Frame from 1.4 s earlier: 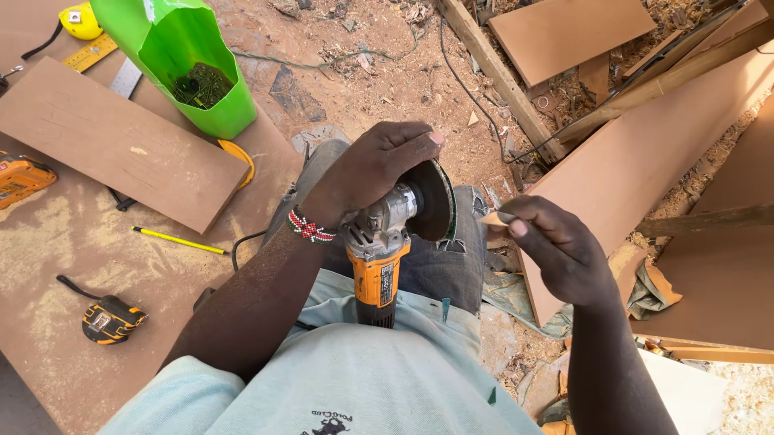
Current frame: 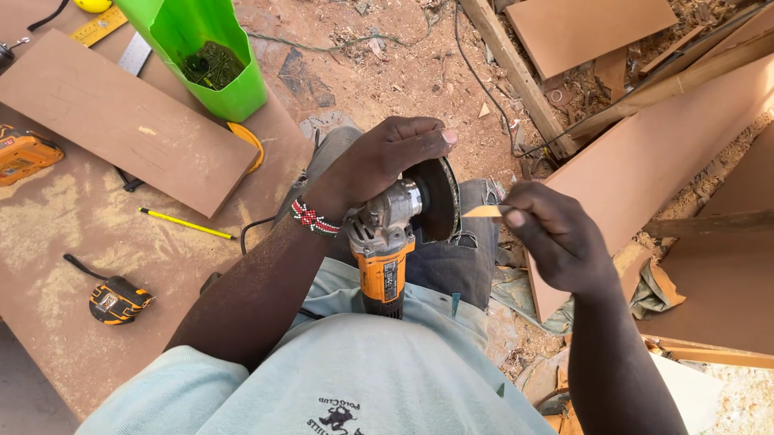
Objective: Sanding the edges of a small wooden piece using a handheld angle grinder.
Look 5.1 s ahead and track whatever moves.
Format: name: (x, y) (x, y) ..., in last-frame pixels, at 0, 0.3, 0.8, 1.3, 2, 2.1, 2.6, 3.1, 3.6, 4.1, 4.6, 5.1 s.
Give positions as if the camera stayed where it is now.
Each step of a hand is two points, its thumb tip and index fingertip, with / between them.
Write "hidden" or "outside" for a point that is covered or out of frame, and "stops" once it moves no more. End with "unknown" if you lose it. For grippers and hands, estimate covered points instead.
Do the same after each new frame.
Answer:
orange angle grinder with sanding disc: (386, 240) (388, 237) (388, 237) (380, 230) (378, 230) (378, 230) (385, 237) (392, 240) (394, 243) (373, 230) (382, 235) (380, 242)
thin metal knife blade: (486, 211) (447, 206) (455, 222) (482, 219) (475, 198) (479, 195) (468, 187) (456, 202) (460, 220) (503, 236) (436, 199) (444, 221)
left hand: (442, 138)/(440, 166) (448, 137)/(452, 159) (445, 143)/(443, 161) (432, 124)/(450, 149) (439, 130)/(461, 119) (433, 120)/(458, 116) (453, 141)/(463, 174) (472, 166)/(452, 186) (472, 174)/(454, 192) (433, 138)/(415, 164) (438, 143)/(446, 161) (441, 155)/(436, 173)
right hand: (512, 213)/(503, 227) (476, 202)/(467, 214) (484, 216)/(480, 229) (503, 220)/(492, 233) (484, 215)/(464, 216) (486, 212)/(468, 215) (489, 199)/(478, 210) (483, 200)/(475, 215) (487, 218)/(483, 234) (528, 238)/(522, 252) (464, 201)/(460, 217) (470, 224)/(465, 236)

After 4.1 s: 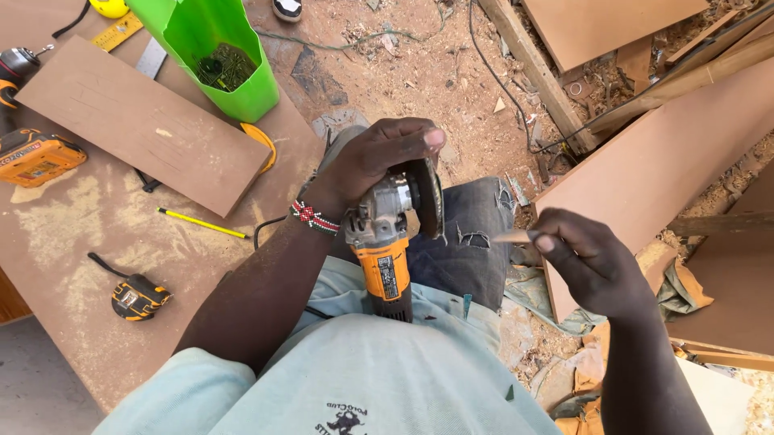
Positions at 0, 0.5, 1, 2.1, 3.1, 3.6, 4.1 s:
thin metal knife blade: (515, 237) (445, 200) (453, 222) (443, 204) (438, 209) (504, 248) (505, 151)
left hand: (442, 138)/(424, 165) (448, 142)/(456, 160) (451, 154)/(445, 174) (441, 126)/(454, 141) (440, 128)/(449, 144) (431, 131)/(433, 159) (434, 129)/(454, 148)
right hand: (541, 240)/(535, 254) (473, 203)/(469, 218) (480, 225)/(475, 238) (468, 203)/(467, 221) (463, 206)/(463, 222) (531, 249)/(526, 258) (511, 180)/(485, 183)

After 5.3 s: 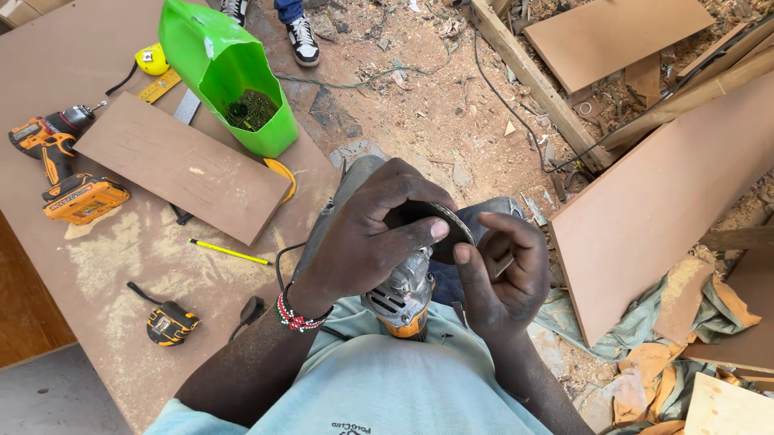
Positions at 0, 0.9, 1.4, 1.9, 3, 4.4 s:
orange angle grinder with sanding disc: (406, 290) (405, 295) (419, 298) (416, 301) (418, 271) (412, 288)
thin metal knife blade: (501, 265) (437, 259) (484, 280) (475, 279) (496, 252) (454, 227)
left hand: (444, 225)/(451, 207) (440, 221)/(450, 213) (447, 228)/(457, 219) (453, 246)/(456, 231) (411, 219)/(424, 185) (422, 216)/(446, 188)
right hand: (462, 244)/(485, 219) (451, 232)/(463, 249) (475, 256)/(479, 238) (470, 261)/(468, 242) (473, 242)/(468, 238) (455, 221)/(455, 216)

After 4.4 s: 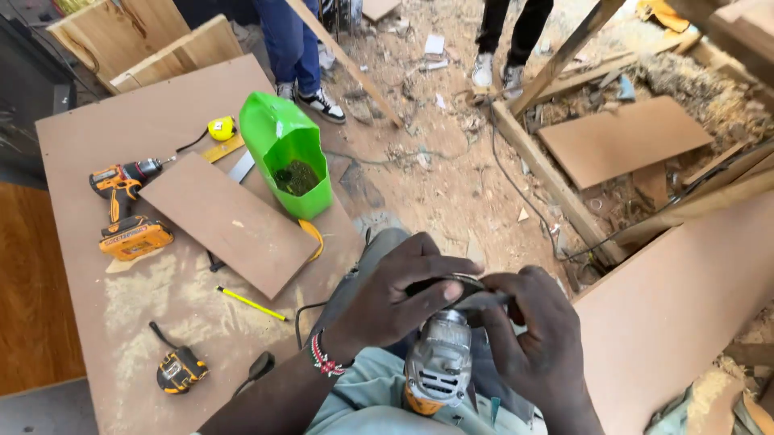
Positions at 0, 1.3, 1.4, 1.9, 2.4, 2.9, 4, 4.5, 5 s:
orange angle grinder with sanding disc: (441, 353) (372, 344) (348, 337) (326, 326) (357, 346) (396, 354) (420, 346) (463, 348) (455, 348)
thin metal knife blade: (481, 301) (481, 300) (449, 301) (445, 304) (494, 350) (520, 381) (509, 374) (528, 382) (536, 388)
left hand: (456, 288)/(477, 266) (344, 289)/(341, 303) (319, 291)/(333, 295) (292, 252)/(312, 244) (319, 256)/(335, 252) (360, 248)/(380, 262) (422, 265)/(435, 268) (445, 250)/(444, 256) (414, 248)/(398, 270)
right hand: (483, 296)/(482, 292) (413, 291)/(420, 282) (381, 296)/(390, 288) (368, 289)/(375, 282) (421, 323)/(430, 315) (458, 349)/(468, 341) (477, 340)/(482, 333) (512, 347)/(517, 347) (518, 351)/(522, 347)

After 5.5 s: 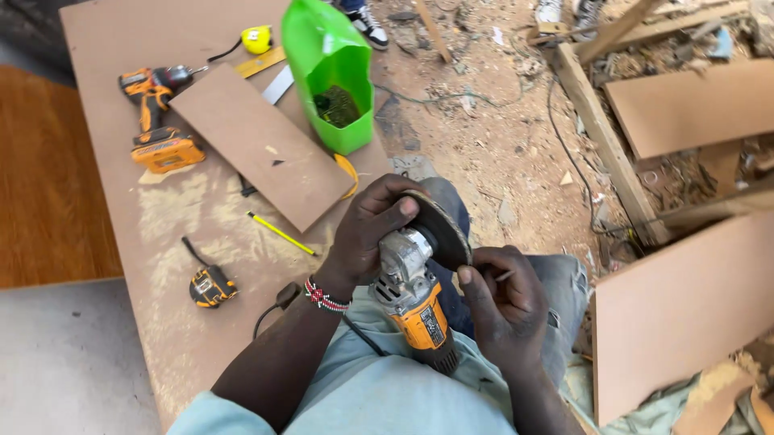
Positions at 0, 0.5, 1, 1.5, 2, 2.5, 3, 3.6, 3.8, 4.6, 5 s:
orange angle grinder with sanding disc: (414, 294) (308, 311) (341, 269) (522, 282) (525, 313) (491, 342) (506, 346) (522, 341) (520, 341) (503, 307) (508, 315)
thin metal knife blade: (503, 277) (374, 100) (344, 117) stops
left hand: (415, 203)/(422, 198) (232, 257)/(255, 246) (296, 184)/(322, 195) (573, 277)/(538, 265) (552, 313)/(557, 284) (537, 288)/(542, 274) (549, 307)/(553, 290) (565, 334)/(583, 321) (558, 332)/(567, 308) (525, 318)/(537, 266) (527, 316)/(551, 262)
right hand: (465, 270)/(469, 263) (354, 120)/(354, 116) (375, 223)/(341, 231) (559, 312)/(569, 295) (680, 345)/(632, 223) (536, 277)/(527, 214) (589, 238)/(496, 218) (602, 220)/(516, 184) (643, 205)/(545, 157) outside/(699, 121) (762, 220)/(655, 116)

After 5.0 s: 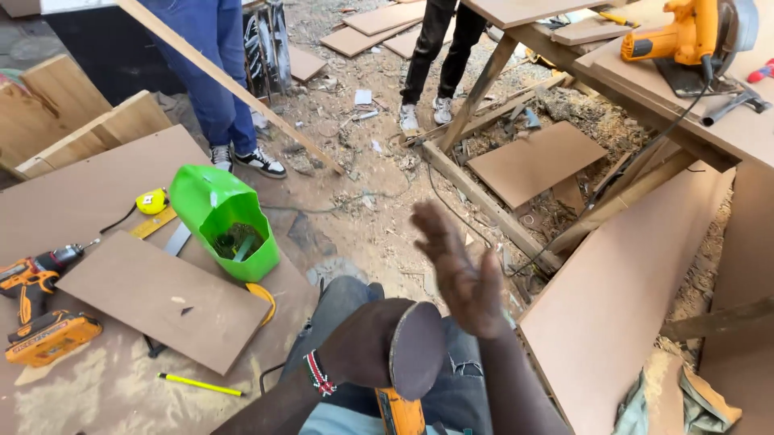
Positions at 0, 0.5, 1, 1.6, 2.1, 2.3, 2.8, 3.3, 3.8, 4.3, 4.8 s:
orange angle grinder with sanding disc: (405, 384) (402, 383) (409, 385) (402, 399) (406, 403) (409, 392) (432, 409) (453, 406) (450, 411) (450, 411) (434, 403)
left hand: (421, 378)/(424, 324) (413, 358)/(401, 331) (448, 355)/(442, 326) (415, 317)/(412, 302) (405, 333)/(401, 322) (400, 338)/(396, 329) (447, 397)/(439, 388) (484, 382)/(476, 370) (480, 391)/(484, 361) (473, 392)/(475, 358) (454, 378)/(463, 339)
right hand: (500, 255)/(432, 204) (478, 284)/(430, 253) (437, 314)/(408, 294) (421, 316)/(407, 307) (427, 294)/(410, 293) (451, 292)/(433, 292) (433, 271)/(436, 295) (464, 247)/(424, 240) (482, 265)/(433, 236) (478, 258)/(439, 230) (511, 264)/(448, 227)

